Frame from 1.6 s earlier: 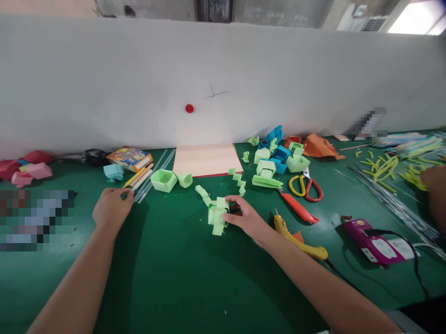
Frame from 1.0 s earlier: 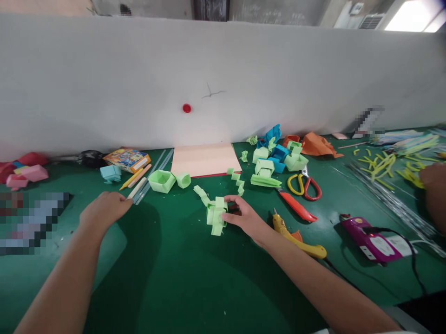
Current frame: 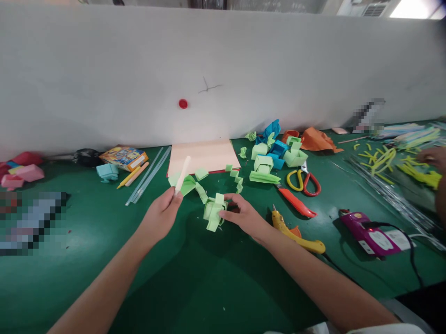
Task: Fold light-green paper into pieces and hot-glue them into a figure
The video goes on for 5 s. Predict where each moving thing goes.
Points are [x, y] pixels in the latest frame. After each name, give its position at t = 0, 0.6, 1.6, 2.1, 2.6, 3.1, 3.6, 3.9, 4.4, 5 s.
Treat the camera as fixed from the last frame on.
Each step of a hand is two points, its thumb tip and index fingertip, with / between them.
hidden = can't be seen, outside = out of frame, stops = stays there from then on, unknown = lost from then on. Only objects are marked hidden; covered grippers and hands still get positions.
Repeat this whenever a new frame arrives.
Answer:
cream-white marker pen: [182, 176] [181, 191] [192, 192] [191, 192] [191, 192] [192, 192] stops
left hand: [180, 194]/[173, 206] [192, 212]/[190, 215] [211, 215]/[197, 215] [211, 212]/[198, 215] [211, 212]/[197, 214] stops
right hand: [219, 213]/[220, 200] [217, 213]/[219, 200] [218, 212]/[217, 201] [215, 215]/[217, 200] [215, 214]/[217, 201] [218, 211]/[218, 201] [217, 213]/[217, 201] [217, 213]/[216, 201] [221, 208]/[218, 199] [244, 190]/[242, 195]

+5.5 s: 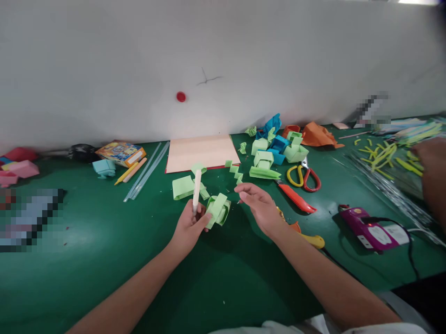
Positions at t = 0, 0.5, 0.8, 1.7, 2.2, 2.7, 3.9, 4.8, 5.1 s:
light-green paper figure: [218, 210] [219, 211] [224, 214] [229, 233] [229, 233] [229, 233] [229, 227] stops
cream-white marker pen: [197, 190] [199, 191] [206, 197] [226, 228] [264, 249] [268, 211] [256, 215] [254, 217] [253, 219]
left hand: [213, 215]/[201, 215] [214, 215]/[201, 215] [217, 223]/[206, 220] [215, 233]/[215, 239] [231, 254]/[221, 268] [210, 207]/[213, 211] [210, 224]/[225, 214] stops
right hand: [240, 193]/[237, 194] [232, 201]/[234, 186] [226, 218]/[226, 196] [237, 228]/[227, 219] [249, 243]/[255, 265] [247, 204]/[247, 211] [237, 211]/[242, 215] [237, 214]/[241, 220] [236, 215]/[240, 219]

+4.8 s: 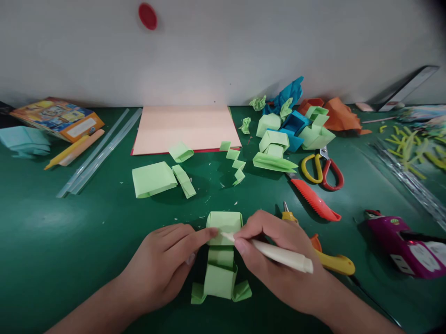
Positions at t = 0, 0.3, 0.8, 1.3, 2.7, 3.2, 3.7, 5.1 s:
light-green paper figure: [222, 255] [222, 256] [223, 255] [222, 255] [224, 290] stops
cream-white marker pen: [270, 251] [268, 253] [278, 245] [284, 259] outside outside [20, 174] [30, 179]
left hand: [191, 245]/[215, 232] [191, 245]/[215, 231] [191, 246]/[215, 231] [188, 244]/[213, 229] [172, 290]/[174, 298] outside [18, 192]/[12, 192] [35, 189]/[14, 182]
right hand: [237, 241]/[244, 252] [236, 241]/[242, 250] [246, 234]/[256, 246] [247, 251]/[249, 249] outside [286, 222]/[274, 221] [273, 228]/[267, 228] [266, 238]/[277, 247]

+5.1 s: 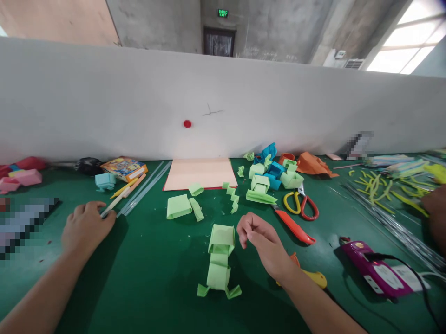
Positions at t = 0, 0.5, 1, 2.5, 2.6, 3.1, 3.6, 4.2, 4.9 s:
light-green paper figure: [220, 259] [220, 259] [220, 259] [227, 239] [227, 239] [226, 235] [226, 235] [227, 242] [229, 242]
left hand: [115, 209]/[103, 205] [116, 210]/[105, 205] [118, 210]/[106, 205] [221, 262]/[221, 214] [220, 261]/[221, 216] [220, 252]/[226, 218] [222, 242]/[224, 220] [222, 235]/[225, 228] [226, 250]/[228, 229]
right hand: [242, 229]/[250, 238] [238, 232]/[239, 233] [235, 235]/[236, 237] [276, 242]/[270, 219] [255, 254]/[247, 217] [241, 254]/[230, 218] [230, 252]/[232, 215] [226, 262]/[226, 227] [231, 261]/[226, 230]

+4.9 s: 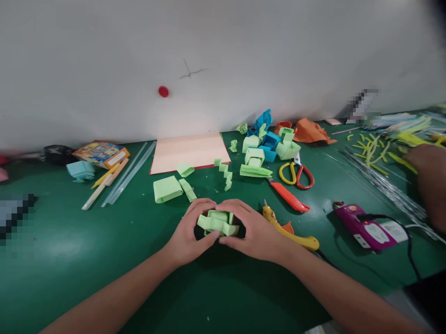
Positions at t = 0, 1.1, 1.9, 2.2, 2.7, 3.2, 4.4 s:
light-green paper figure: [218, 224] [218, 224] [221, 224] [221, 225] [221, 225] [227, 217] [278, 159]
left hand: [217, 229]/[218, 209] [217, 230]/[219, 210] [217, 229]/[219, 209] [217, 228]/[219, 210] [219, 228]/[220, 210] [190, 201]/[194, 203] [200, 209]/[198, 216]
right hand: [222, 239]/[215, 210] [225, 240]/[214, 206] [224, 240]/[216, 207] [224, 240]/[215, 211] [224, 240]/[215, 212] [229, 230]/[221, 204] [286, 172]/[265, 158]

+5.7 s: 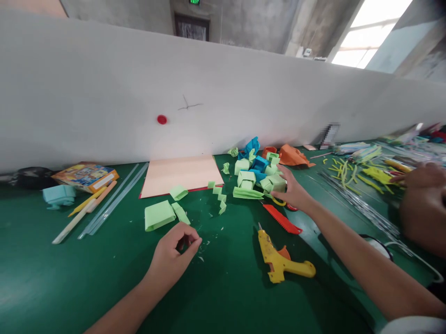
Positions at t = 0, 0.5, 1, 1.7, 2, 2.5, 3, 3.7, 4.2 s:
light-green folded paper box: [160, 215] [160, 215] [160, 215] [160, 215] [160, 215] [160, 215] [160, 215] [189, 234] [207, 244]
left hand: [197, 238]/[195, 244] [198, 238]/[196, 243] [198, 238]/[196, 243] [198, 238]/[196, 244] [197, 238]/[196, 243] [197, 238]/[193, 246] [168, 226]/[158, 210] [176, 230]/[182, 217] [201, 239]/[199, 225]
right hand: [270, 191]/[275, 166] [266, 185]/[279, 172] [267, 191]/[268, 173] [271, 197]/[267, 176] [276, 195]/[277, 171] [287, 199]/[296, 173] [228, 271]/[213, 254] [215, 282]/[218, 231] [216, 287]/[218, 225]

